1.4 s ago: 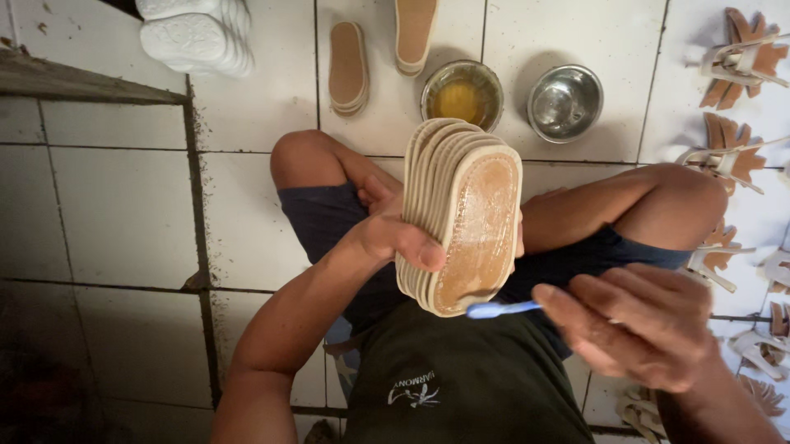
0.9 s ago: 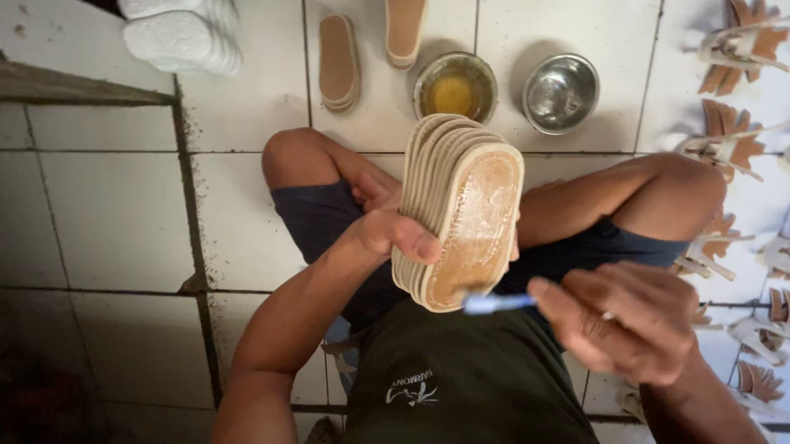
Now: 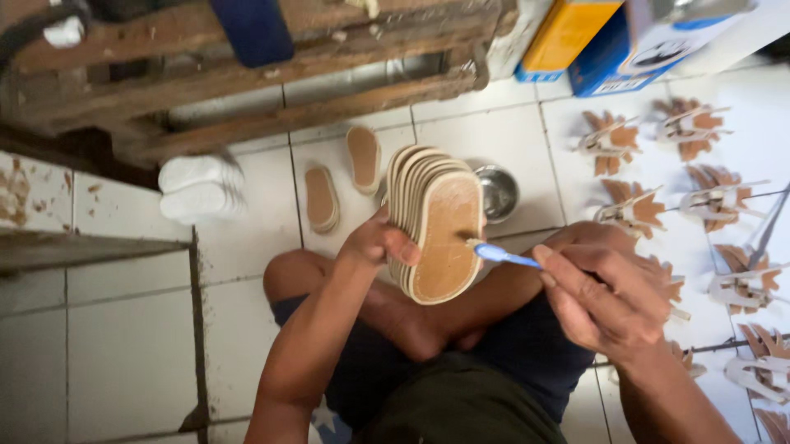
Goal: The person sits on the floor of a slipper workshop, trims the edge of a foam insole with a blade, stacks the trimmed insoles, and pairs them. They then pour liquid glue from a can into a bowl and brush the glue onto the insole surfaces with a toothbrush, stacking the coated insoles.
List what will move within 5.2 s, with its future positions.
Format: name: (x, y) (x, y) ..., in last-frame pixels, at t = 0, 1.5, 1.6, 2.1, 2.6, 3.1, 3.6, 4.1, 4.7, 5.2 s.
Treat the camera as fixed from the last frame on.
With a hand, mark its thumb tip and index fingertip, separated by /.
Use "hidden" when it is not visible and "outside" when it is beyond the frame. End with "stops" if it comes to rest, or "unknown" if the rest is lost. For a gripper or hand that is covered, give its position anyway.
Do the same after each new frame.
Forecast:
stack of tan insoles with cream edges: (430, 220) (394, 344) (400, 340) (421, 220) (425, 220) (438, 268) (231, 307) (159, 349) (158, 301) (238, 277)
blue toothbrush: (513, 258) (489, 283) (479, 318) (495, 277) (493, 296) (504, 270) (427, 240) (422, 224) (427, 217) (432, 213)
single tan insole with cream edge: (447, 237) (424, 338) (432, 336) (446, 226) (451, 227) (458, 290) (239, 288) (162, 269) stops
left hand: (410, 257)/(444, 203) (456, 349)/(394, 302) (451, 346)/(396, 291) (406, 258)/(458, 200) (411, 253)/(457, 211) (424, 305)/(463, 259) (221, 314)/(218, 278) (148, 335)/(148, 332) (151, 288)/(159, 275) (227, 290)/(237, 242)
right hand: (546, 264)/(540, 250) (512, 314)/(512, 289) (512, 324)/(512, 299) (517, 279)/(520, 270) (527, 291)/(513, 276) (530, 278)/(527, 263) (452, 254)/(445, 241) (446, 236)/(438, 226) (448, 232)/(444, 221) (438, 221)/(434, 214)

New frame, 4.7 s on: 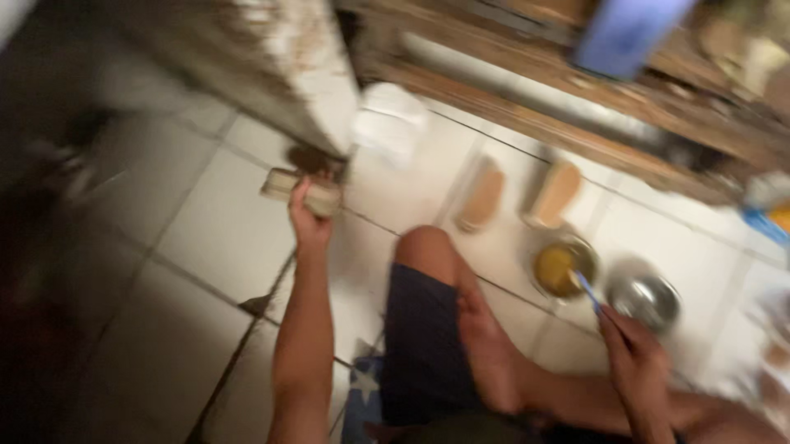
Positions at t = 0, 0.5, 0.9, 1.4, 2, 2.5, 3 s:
stack of tan insoles with cream edges: (301, 192) (431, 243) (461, 261) (635, 419) (619, 422) outside outside
blue toothbrush: (588, 291) (583, 287) (724, 341) (700, 440) outside (686, 437) outside
left hand: (306, 178)/(313, 170) (421, 251)/(445, 209) (464, 279)/(490, 232) outside/(674, 414) outside/(693, 413) outside outside
right hand: (602, 321)/(603, 308) (585, 298)/(584, 288) (732, 368)/(730, 346) outside outside outside outside

